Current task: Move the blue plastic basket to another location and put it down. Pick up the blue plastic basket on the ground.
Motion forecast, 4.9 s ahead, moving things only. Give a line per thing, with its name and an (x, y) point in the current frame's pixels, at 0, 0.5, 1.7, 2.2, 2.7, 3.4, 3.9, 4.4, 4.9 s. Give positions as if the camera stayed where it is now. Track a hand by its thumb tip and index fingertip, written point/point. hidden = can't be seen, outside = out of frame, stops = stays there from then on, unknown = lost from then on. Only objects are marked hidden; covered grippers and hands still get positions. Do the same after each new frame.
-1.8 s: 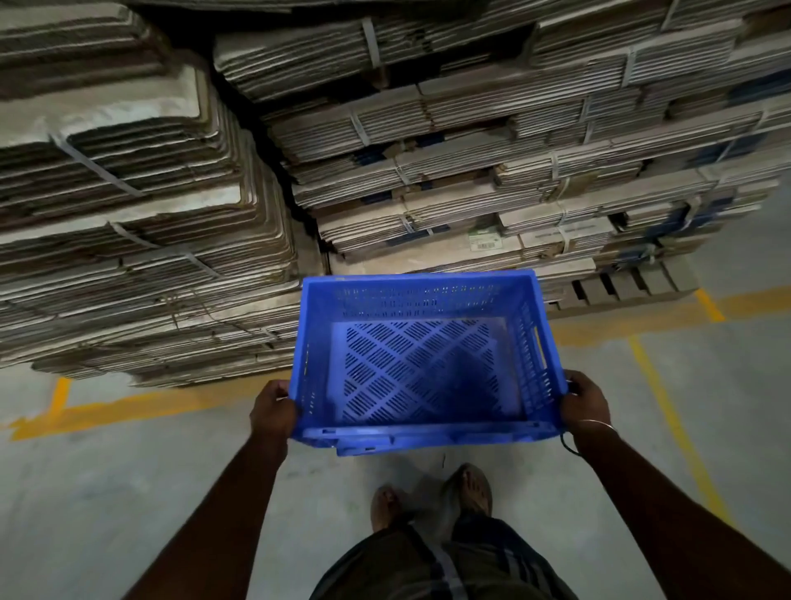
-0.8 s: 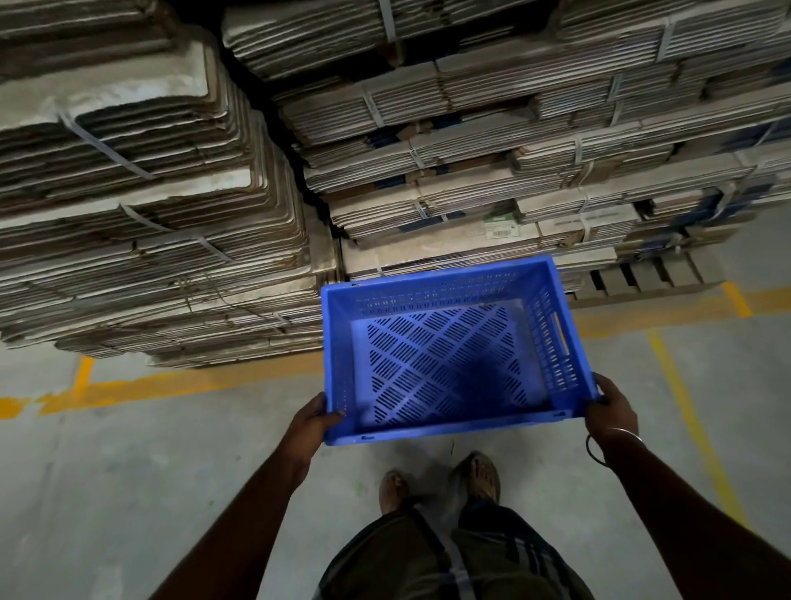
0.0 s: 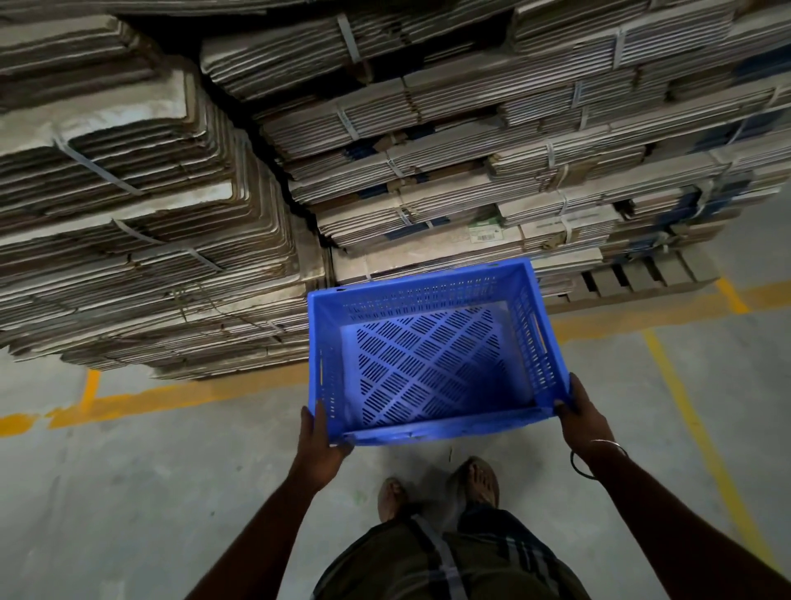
blue plastic basket with lattice bottom: (435, 354) (442, 359) (254, 486) hidden hidden hidden hidden hidden hidden
left hand: (352, 447)/(326, 401) (351, 447)/(322, 413) outside outside outside outside outside outside outside
right hand: (559, 406)/(570, 377) (561, 407)/(567, 382) outside outside outside outside outside outside outside

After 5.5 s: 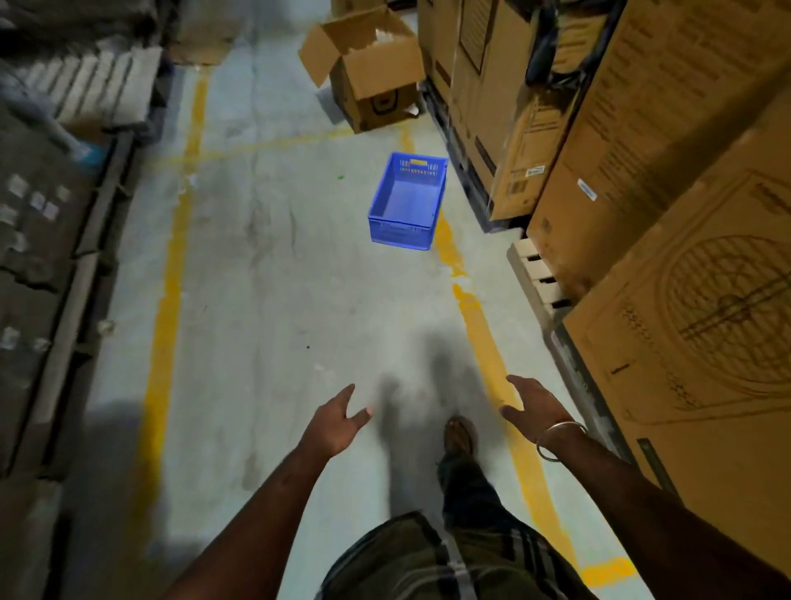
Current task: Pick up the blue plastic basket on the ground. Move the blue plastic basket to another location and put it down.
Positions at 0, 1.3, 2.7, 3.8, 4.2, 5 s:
blue plastic basket with solid bottom: (409, 200) (409, 200) (403, 261) (425, 212) (449, 207) (493, 431)
left hand: (370, 410)/(351, 388) (405, 232)/(403, 238) (370, 270)/(362, 273) (359, 187)/(355, 192) (375, 153)/(368, 160) (499, 295)/(497, 293)
right hand: (503, 413)/(510, 380) (444, 236)/(446, 233) (447, 233)/(451, 229) (496, 171)/(500, 164) (525, 193)/(539, 184) outside

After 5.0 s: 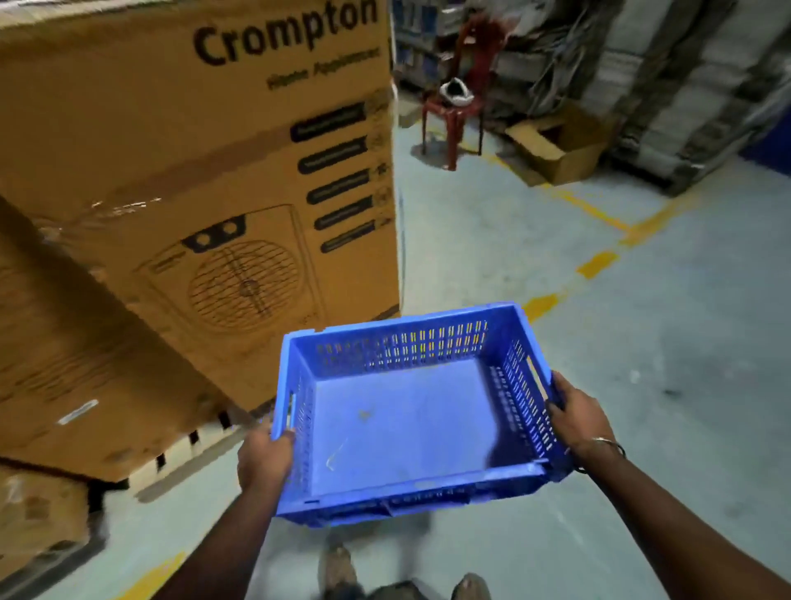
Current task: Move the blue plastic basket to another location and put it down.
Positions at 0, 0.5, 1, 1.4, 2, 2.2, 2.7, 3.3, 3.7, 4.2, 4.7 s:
blue plastic basket with solid bottom: (414, 414) (699, 337) outside outside outside outside outside outside outside outside outside
left hand: (291, 431)/(287, 436) (486, 334)/(479, 340) (593, 263)/(583, 268) (696, 232)/(686, 235) outside outside outside outside outside outside outside
right hand: (551, 405)/(549, 382) (775, 442)/(783, 418) outside outside outside outside outside outside outside outside outside

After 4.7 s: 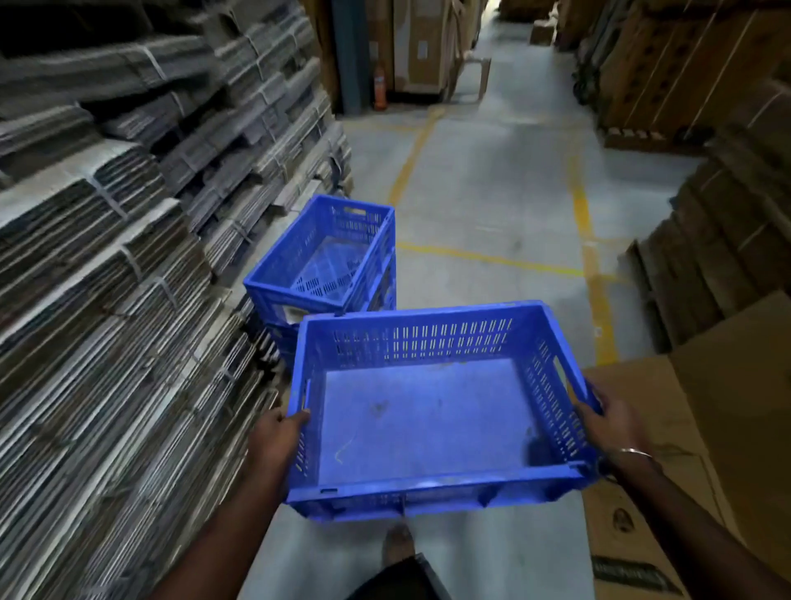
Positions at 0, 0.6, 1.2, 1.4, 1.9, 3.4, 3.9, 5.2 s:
blue plastic basket with solid bottom: (435, 412) (413, 223) (352, 172) (330, 162) (326, 166) (342, 167) (348, 154) (348, 154)
left hand: (309, 413)/(306, 424) (317, 247)/(316, 257) (284, 219)/(285, 230) (270, 214)/(272, 224) (282, 229)/(288, 230) (320, 234)/(316, 242) (323, 222)/(321, 236) (324, 225)/(320, 238)
right hand: (576, 406)/(576, 382) (515, 221)/(515, 206) (414, 148)/(411, 140) (385, 135)/(380, 130) (356, 142)/(350, 138) (379, 149)/(378, 161) (379, 145)/(379, 152) (380, 147)/(381, 152)

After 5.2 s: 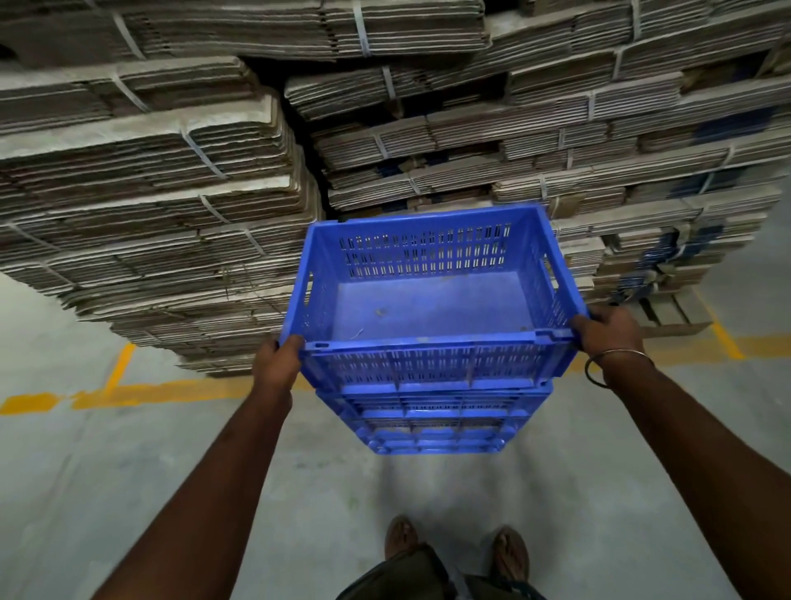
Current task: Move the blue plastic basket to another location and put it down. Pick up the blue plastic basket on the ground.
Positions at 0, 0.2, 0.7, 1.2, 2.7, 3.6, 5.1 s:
blue plastic basket with solid bottom: (433, 299) (430, 305) (429, 305) (428, 306) (520, 315) hidden hidden
left hand: (301, 340)/(296, 343) (297, 350)/(294, 356) (297, 344)/(298, 354) (299, 340)/(301, 349) outside/(783, 417) outside outside
right hand: (573, 323)/(573, 329) (568, 336)/(567, 341) (567, 332)/(566, 327) (567, 335)/(569, 322) outside outside outside

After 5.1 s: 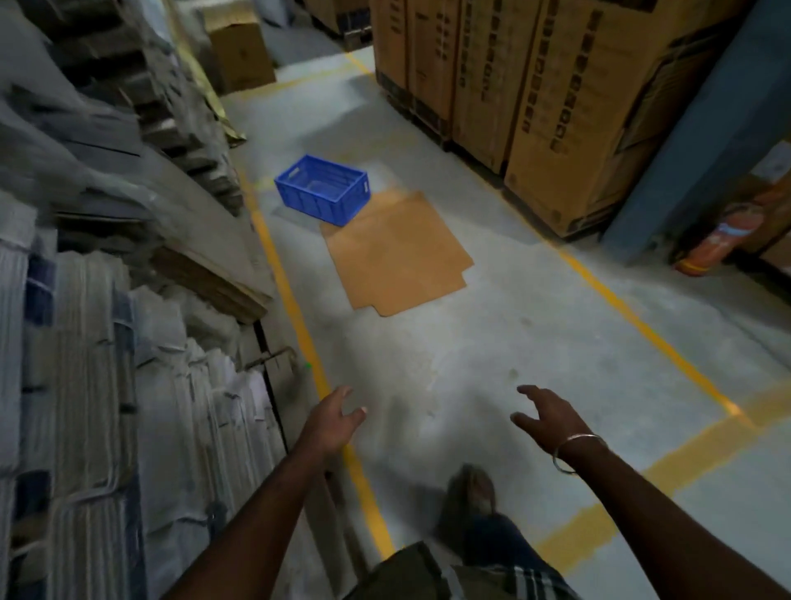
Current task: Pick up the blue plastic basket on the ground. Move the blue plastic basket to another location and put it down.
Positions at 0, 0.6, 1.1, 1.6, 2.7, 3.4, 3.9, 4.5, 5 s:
blue plastic basket with lattice bottom and white mark: (323, 190) (323, 190) (323, 190) (323, 190) (320, 183) (323, 194) (327, 168) (335, 124) (361, 121)
left hand: (366, 412)/(351, 393) (323, 264)/(313, 264) (272, 180)/(265, 194) (262, 141)/(257, 145) (283, 161)/(279, 163) (284, 173)/(287, 174) (281, 142)/(288, 142) (300, 78)/(301, 83) (347, 61)/(343, 60)
right hand: (515, 421)/(521, 393) (436, 238)/(439, 226) (357, 160)/(361, 154) (340, 137)/(347, 138) (326, 172)/(338, 177) (339, 184)/(351, 191) (349, 162)/(356, 161) (338, 119)/(356, 119) (327, 121)/(348, 118)

